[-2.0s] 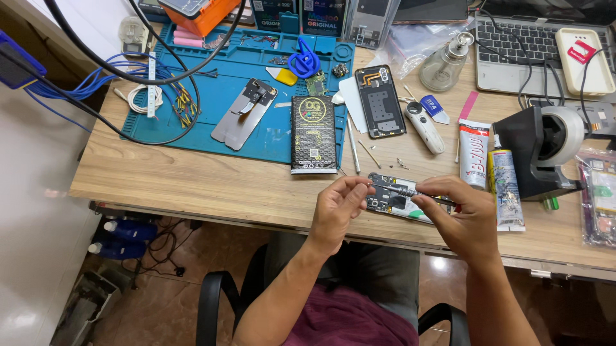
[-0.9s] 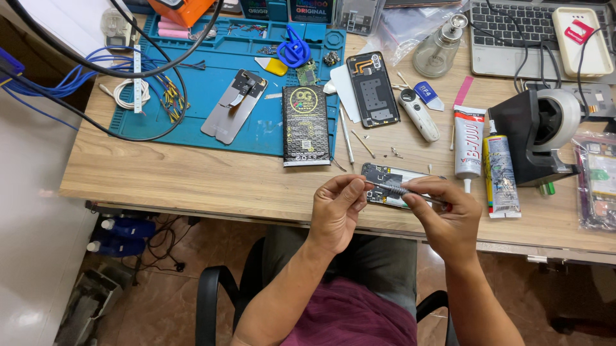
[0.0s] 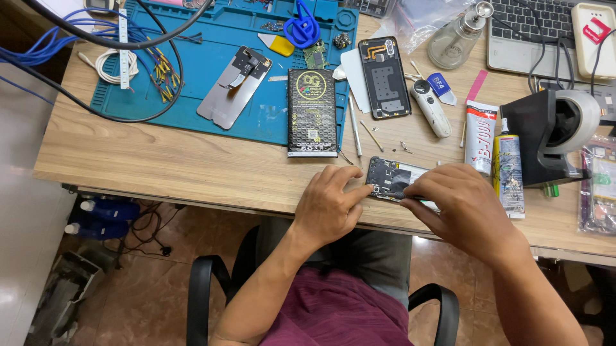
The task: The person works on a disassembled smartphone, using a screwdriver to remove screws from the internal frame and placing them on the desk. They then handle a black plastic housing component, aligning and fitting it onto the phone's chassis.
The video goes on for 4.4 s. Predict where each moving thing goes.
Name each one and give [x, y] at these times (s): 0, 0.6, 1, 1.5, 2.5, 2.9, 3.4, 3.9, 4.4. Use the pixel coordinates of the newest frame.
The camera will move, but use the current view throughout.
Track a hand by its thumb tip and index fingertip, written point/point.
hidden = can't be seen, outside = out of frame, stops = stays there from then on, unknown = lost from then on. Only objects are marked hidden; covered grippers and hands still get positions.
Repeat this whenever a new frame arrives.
precision screwdriver with red cap: [412, 198] [388, 196] [386, 192] [384, 189] [386, 189] [408, 184] [448, 175] [449, 160] [431, 147]
opened smartphone chassis with battery: [402, 183] [390, 178] [383, 179] [380, 178] [379, 176] [405, 185] [421, 187] [423, 184] [418, 184]
left hand: [358, 203]/[370, 188] [359, 202]/[371, 189] [357, 202]/[369, 191] [357, 201]/[370, 191] [356, 201]/[370, 191] [356, 205]/[372, 188] [398, 153]/[384, 127] [406, 164]/[383, 134] [401, 167]/[386, 142]
right hand: [401, 202]/[409, 196] [380, 199]/[410, 199] [391, 187]/[412, 186] [394, 199]/[390, 180] [390, 198]/[401, 185] [417, 187]/[420, 181] [444, 176]/[449, 172] [440, 157]/[442, 153] [423, 144]/[426, 141]

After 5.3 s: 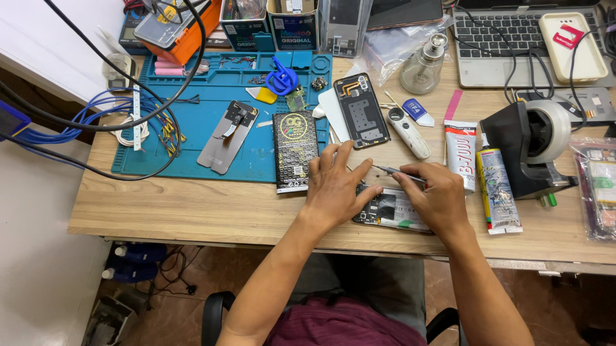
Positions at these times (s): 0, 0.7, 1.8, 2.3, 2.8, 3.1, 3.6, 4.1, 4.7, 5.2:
precision screwdriver with red cap: [406, 175] [410, 176] [411, 212] [409, 216] [411, 219] [406, 221] [391, 223] [387, 223] [374, 223] [378, 217]
opened smartphone chassis with battery: [392, 209] [393, 208] [391, 212] [391, 212] [391, 212] [391, 212] [383, 208] [381, 207] [366, 205] [369, 207]
left hand: [381, 189]/[367, 162] [382, 193]/[356, 164] [353, 185]/[354, 192] [357, 194]/[365, 194] [364, 202]/[368, 199] [339, 200]/[364, 204] [352, 224]/[360, 206] [350, 224]/[359, 207] [349, 226]/[360, 207] [344, 225]/[356, 208]
right hand: [396, 174]/[399, 169] [404, 172]/[407, 174] [411, 207]/[408, 210] [409, 212]/[408, 212] [402, 218]/[408, 214] [403, 224]/[409, 218] [390, 229]/[397, 223] [385, 229]/[392, 223] [374, 235]/[381, 218] [384, 222]/[395, 214]

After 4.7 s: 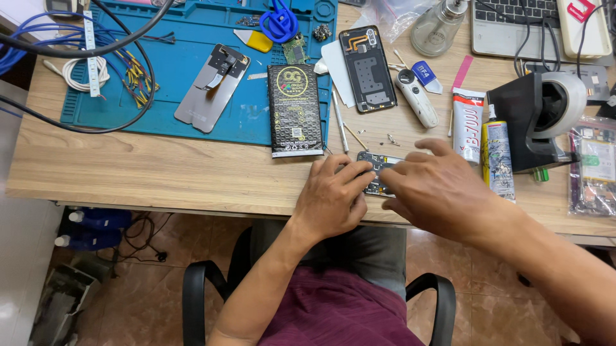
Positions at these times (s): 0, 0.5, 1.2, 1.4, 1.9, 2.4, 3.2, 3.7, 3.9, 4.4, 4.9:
precision screwdriver with red cap: [387, 192] [392, 187] [395, 188] [396, 188] [393, 187] [399, 189] [400, 130] [417, 127] stops
opened smartphone chassis with battery: [381, 173] [384, 175] [383, 174] [384, 174] [382, 173] [391, 176] [399, 178] [403, 177] [403, 179] [398, 186] [384, 205]
left hand: [360, 195]/[374, 175] [355, 194]/[369, 176] [353, 194]/[368, 182] [354, 194]/[367, 182] [354, 193]/[367, 181] [354, 193]/[366, 183] [355, 193]/[370, 183] [358, 193]/[373, 183] [359, 192]/[373, 183] [382, 247]/[386, 226] [385, 238]/[384, 230]
right hand: [386, 206]/[396, 188] [398, 191]/[411, 184] [398, 200]/[407, 182] [396, 197]/[410, 183] [399, 192]/[409, 184] [412, 189]/[414, 186] [407, 133]/[406, 133] [408, 195]/[413, 160] [399, 218]/[407, 164] [404, 215]/[410, 171] [390, 233]/[397, 189]

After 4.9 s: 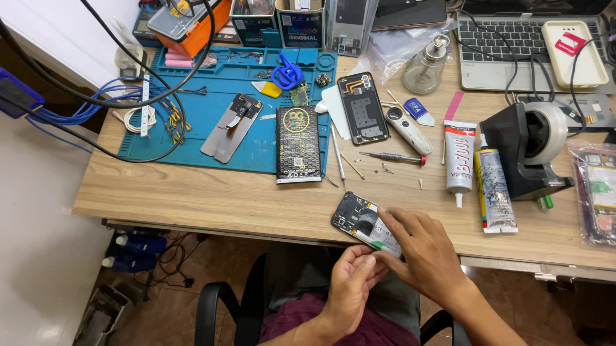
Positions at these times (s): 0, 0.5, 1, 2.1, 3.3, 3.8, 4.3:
opened smartphone chassis with battery: [370, 225] [358, 225] [313, 101] [312, 119] [306, 115] [299, 110] [295, 92]
black phone back housing: [363, 109] [363, 109] [360, 107] [356, 105] [334, 115] [339, 106] [333, 115]
left hand: [372, 257]/[373, 251] [364, 235]/[362, 226] [314, 107]/[301, 77] [311, 119]/[305, 96] [316, 114]/[309, 103] [302, 94]/[272, 71] [315, 106]/[325, 104]
right hand: [378, 253]/[381, 210] [358, 264]/[384, 211] [360, 124]/[379, 101] [344, 117]/[369, 65] [342, 126]/[326, 84] [321, 127]/[337, 75] [315, 136]/[342, 82]

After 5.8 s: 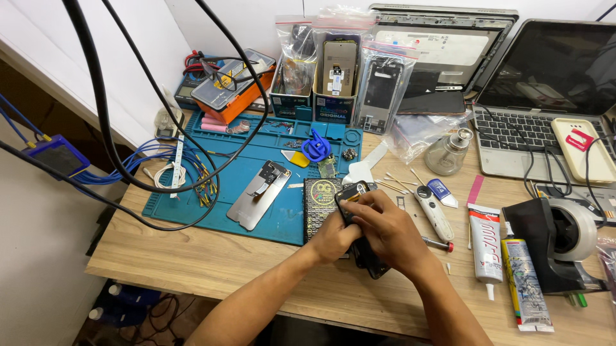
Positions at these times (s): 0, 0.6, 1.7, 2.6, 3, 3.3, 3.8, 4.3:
opened smartphone chassis with battery: [359, 256] [359, 259] [360, 259] [373, 184] [375, 181] [375, 180] [395, 236] [397, 238]
left hand: [369, 226]/[378, 218] [365, 232]/[369, 236] [365, 219]/[371, 214] [364, 219]/[364, 197] [368, 218]/[366, 197] [366, 217]/[364, 196] [365, 216]/[363, 199] [370, 218]/[369, 204]
right hand: [357, 214]/[343, 203] [356, 219]/[353, 217] [371, 202]/[374, 187] [381, 202]/[381, 193] [386, 199]/[381, 193] [385, 200]/[383, 195] [393, 198]/[400, 177] [392, 197]/[400, 178]

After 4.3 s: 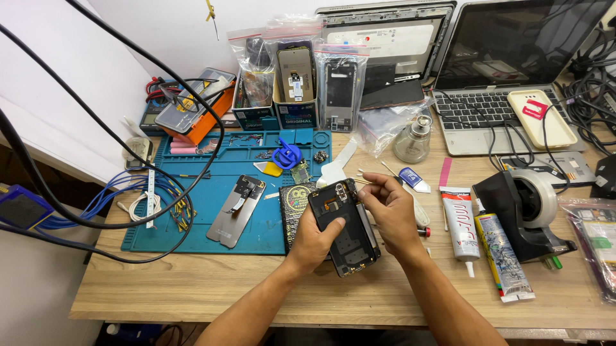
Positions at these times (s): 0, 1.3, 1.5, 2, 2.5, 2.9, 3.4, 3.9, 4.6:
opened smartphone chassis with battery: [370, 233] [353, 187] [353, 187] [354, 187] [350, 183] [351, 185] [352, 185] [341, 265] [355, 206]
black phone back housing: [343, 229] [343, 229] [343, 230] [345, 231] [340, 229] [342, 230] [343, 230] [337, 222] [332, 214]
left hand: [341, 217]/[338, 203] [344, 223]/[339, 208] [343, 223]/[340, 209] [344, 224]/[341, 206] [340, 220]/[339, 204] [343, 221]/[339, 207] [340, 220]/[337, 201] [337, 207]/[329, 194] [323, 197]/[318, 186]
right hand: [360, 193]/[364, 174] [362, 200]/[378, 177] [362, 201]/[379, 175] [362, 200]/[377, 172] [360, 199]/[355, 195] [360, 203]/[355, 201] [366, 207]/[362, 205] [352, 213]/[346, 210] [361, 207]/[352, 205]

